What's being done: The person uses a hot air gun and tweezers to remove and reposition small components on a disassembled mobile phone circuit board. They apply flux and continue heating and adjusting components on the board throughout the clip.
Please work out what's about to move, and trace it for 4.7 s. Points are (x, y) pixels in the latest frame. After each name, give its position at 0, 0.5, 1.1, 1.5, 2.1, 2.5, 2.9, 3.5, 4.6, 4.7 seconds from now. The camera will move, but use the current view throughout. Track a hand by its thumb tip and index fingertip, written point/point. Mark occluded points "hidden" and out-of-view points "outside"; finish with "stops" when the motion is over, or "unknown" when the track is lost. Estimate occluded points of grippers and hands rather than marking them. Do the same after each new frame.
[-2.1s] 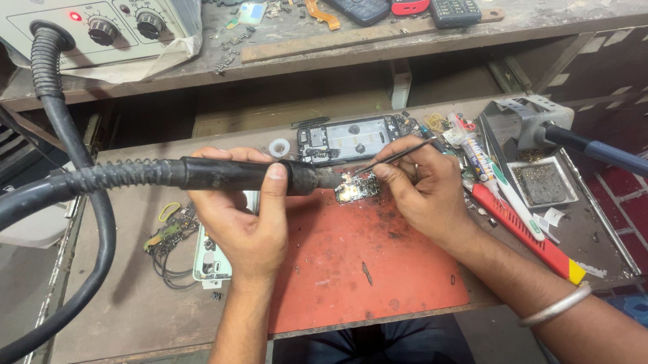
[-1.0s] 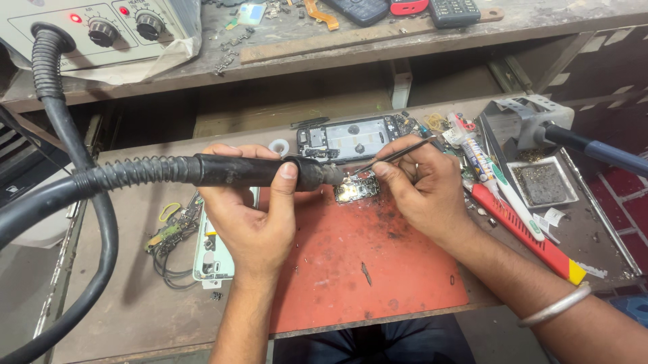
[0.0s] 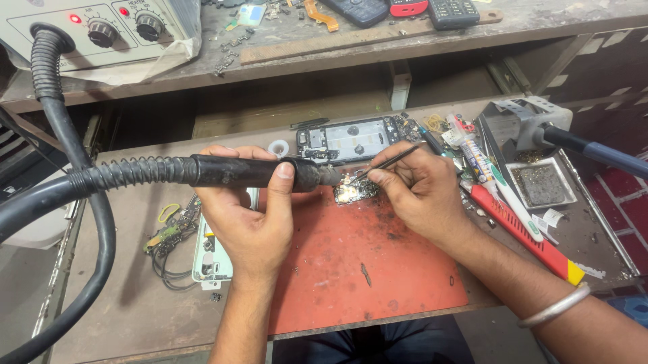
black hot air gun handpiece: (260, 174) (260, 174) (262, 173) (261, 173) (259, 173) (261, 174) (264, 172) (265, 172) (275, 172) (276, 172)
dark metal tweezers: (388, 163) (387, 163) (388, 163) (394, 158) (395, 156) (393, 157) (393, 156) (396, 157) stops
left hand: (285, 169)/(236, 153) (284, 165)/(239, 158) (287, 166)/(243, 158) (286, 167)/(240, 157) (284, 167)/(240, 157) (284, 168)/(238, 156) (288, 167)/(244, 157) (290, 164)/(244, 153) (297, 165)/(256, 157) (297, 165)/(256, 156)
right hand: (376, 171)/(375, 168) (377, 172)/(375, 168) (377, 171)/(375, 168) (379, 166)/(379, 165) (382, 163)/(382, 162) (380, 165)/(381, 162) (380, 165)/(381, 160) (383, 164)/(384, 156) (388, 166)/(389, 154) (388, 164)/(391, 154)

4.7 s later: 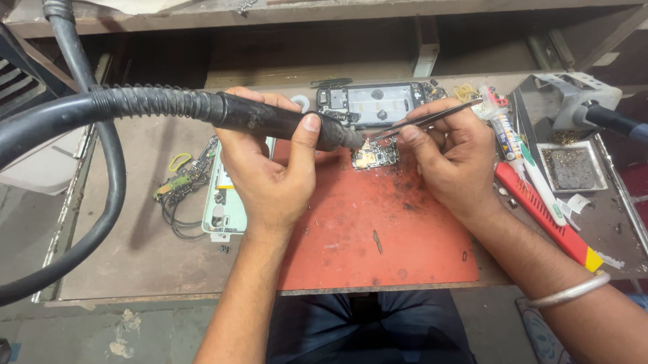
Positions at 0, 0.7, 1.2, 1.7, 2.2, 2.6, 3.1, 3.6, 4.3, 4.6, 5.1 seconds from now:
left hand: (310, 119)/(265, 103) (312, 118)/(266, 100) (310, 118)/(261, 100) (306, 126)/(262, 106) (303, 119)/(257, 102) (297, 117)/(250, 97) (300, 116)/(253, 99) stops
right hand: (409, 128)/(412, 116) (408, 127)/(410, 118) (405, 128)/(409, 123) (407, 126)/(410, 117) (407, 127)/(409, 120) (401, 130)/(405, 126) stops

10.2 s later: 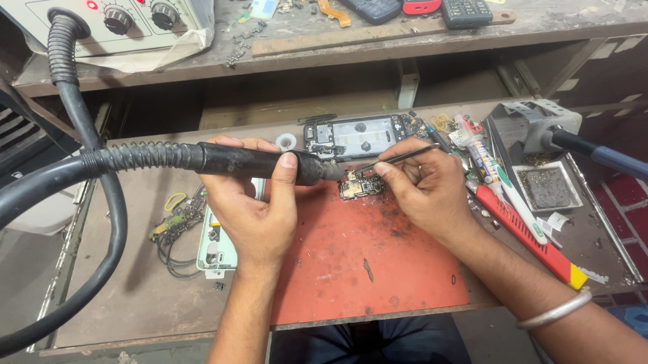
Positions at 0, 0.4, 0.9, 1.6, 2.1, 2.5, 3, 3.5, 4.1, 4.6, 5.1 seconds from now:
dark metal tweezers: (395, 160) (395, 160) (396, 159) (396, 159) (396, 159) (396, 159) (395, 159) (397, 159) (399, 157) (413, 147) (430, 138)
right hand: (382, 166)/(383, 165) (382, 166)/(383, 165) (382, 166)/(382, 166) (382, 166)/(383, 165) (382, 166)/(382, 165) (381, 165)/(382, 165) (381, 165)/(382, 164) (383, 166)/(383, 166) (383, 164)/(385, 162) (396, 155)/(399, 144) (407, 145)/(409, 134)

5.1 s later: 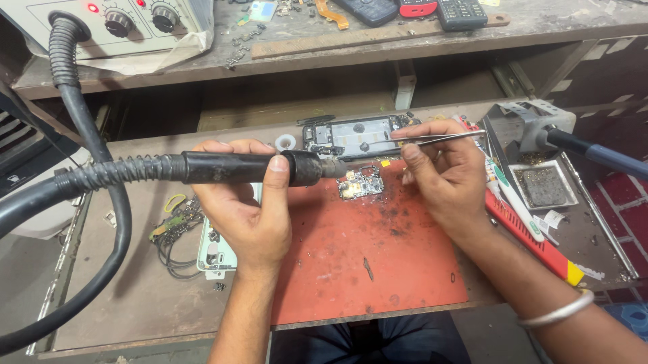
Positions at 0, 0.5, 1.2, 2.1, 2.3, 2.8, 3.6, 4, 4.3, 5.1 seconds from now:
black hot air gun handpiece: (259, 168) (246, 174) (249, 172) (253, 171) (254, 171) (254, 171) (240, 168) stops
dark metal tweezers: (429, 140) (424, 149) (396, 156) (394, 159) (394, 159) (395, 160) (401, 155) (411, 141) (414, 138) (411, 79)
phone main circuit board: (360, 184) (360, 184) (360, 184) (360, 184) (360, 184) (360, 184) (364, 181) (367, 168) (368, 167) (366, 136)
left hand: (278, 162)/(231, 149) (267, 166)/(214, 159) (271, 164)/(217, 154) (274, 163)/(221, 156) (275, 163)/(222, 155) (275, 163)/(224, 155) (260, 158)/(211, 154) stops
right hand: (406, 146)/(409, 135) (411, 160)/(411, 146) (380, 164)/(387, 157) (380, 165)/(387, 162) (380, 165)/(387, 162) (379, 166)/(388, 163) (385, 162)/(389, 159) (392, 147)/(399, 143) (394, 146)/(400, 141) (396, 96)/(399, 87)

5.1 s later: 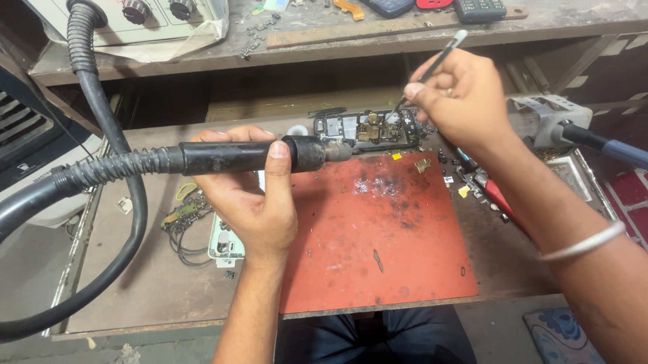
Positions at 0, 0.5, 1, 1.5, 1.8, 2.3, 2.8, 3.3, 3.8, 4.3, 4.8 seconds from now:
black hot air gun handpiece: (260, 157) (262, 156) (264, 155) (250, 155) (222, 161) (211, 173) (214, 174) (221, 172) (282, 166) (304, 163) (322, 154)
dark metal tweezers: (429, 72) (417, 77) (438, 65) (470, 122) (435, 121) (373, 108) (364, 119) (400, 114) (428, 165) (450, 161) (458, 166)
small narrow circuit board: hidden hidden hidden hidden hidden (334, 144) (336, 145) (359, 164) (382, 185) (385, 189) (385, 189)
left hand: (280, 149)/(230, 139) (281, 148)/(231, 138) (282, 149)/(232, 138) (270, 143)/(215, 137) (241, 149)/(184, 147) (230, 165)/(176, 165) (232, 165)/(180, 164) (239, 162)/(189, 160) (302, 161)/(259, 149) (323, 159)/(281, 142) (340, 155)/(304, 135)
right hand: (413, 89)/(416, 80) (403, 94)/(404, 86) (422, 83)/(424, 69) (448, 134)/(454, 118) (417, 136)/(418, 120) (361, 119)/(365, 110) (353, 128)/(358, 122) (382, 123)/(388, 113) (414, 175)/(417, 163) (435, 172)/(439, 155) (440, 174)/(445, 162)

